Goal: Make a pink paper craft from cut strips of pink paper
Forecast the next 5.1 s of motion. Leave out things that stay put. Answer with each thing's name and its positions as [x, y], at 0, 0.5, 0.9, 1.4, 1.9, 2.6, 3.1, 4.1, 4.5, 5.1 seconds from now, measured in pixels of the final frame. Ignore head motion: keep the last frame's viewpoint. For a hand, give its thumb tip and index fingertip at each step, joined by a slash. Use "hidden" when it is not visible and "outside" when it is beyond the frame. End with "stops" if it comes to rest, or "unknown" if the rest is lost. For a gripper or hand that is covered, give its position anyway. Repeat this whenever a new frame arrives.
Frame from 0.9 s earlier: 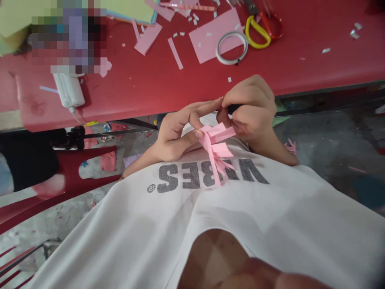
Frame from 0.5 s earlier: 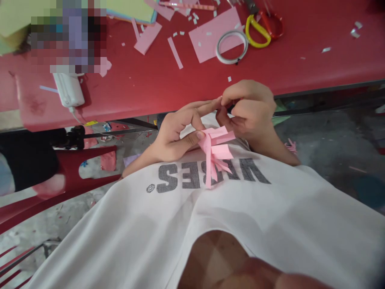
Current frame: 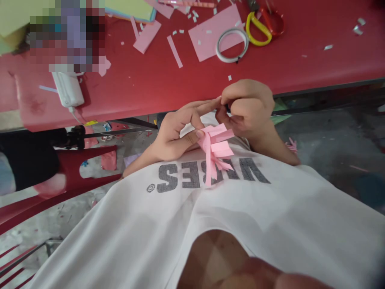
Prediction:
pink paper strip craft: [216, 146] [217, 147] [216, 148] [216, 145] [215, 143] [216, 133] [210, 127] [219, 140] [209, 130] [207, 132]
small white tape backing scrap: hidden hidden hidden [227, 99] [225, 98] [230, 85] [233, 77] [235, 77] stops
left hand: [208, 135]/[203, 137] [204, 134]/[201, 137] [208, 136]/[202, 138] [204, 130]/[195, 137] [202, 130]/[194, 136] [201, 127]/[192, 131] [192, 118]/[186, 125] [203, 137]/[202, 133] [188, 127]/[183, 126] [187, 128]/[181, 130]
right hand: [222, 106]/[230, 115] [225, 105]/[238, 119] [224, 104]/[237, 116] [227, 109]/[240, 119] [227, 101]/[227, 105] [228, 105]/[227, 107] [229, 84]/[224, 70] [228, 105]/[221, 86] [234, 104]/[235, 69] [227, 106]/[224, 96]

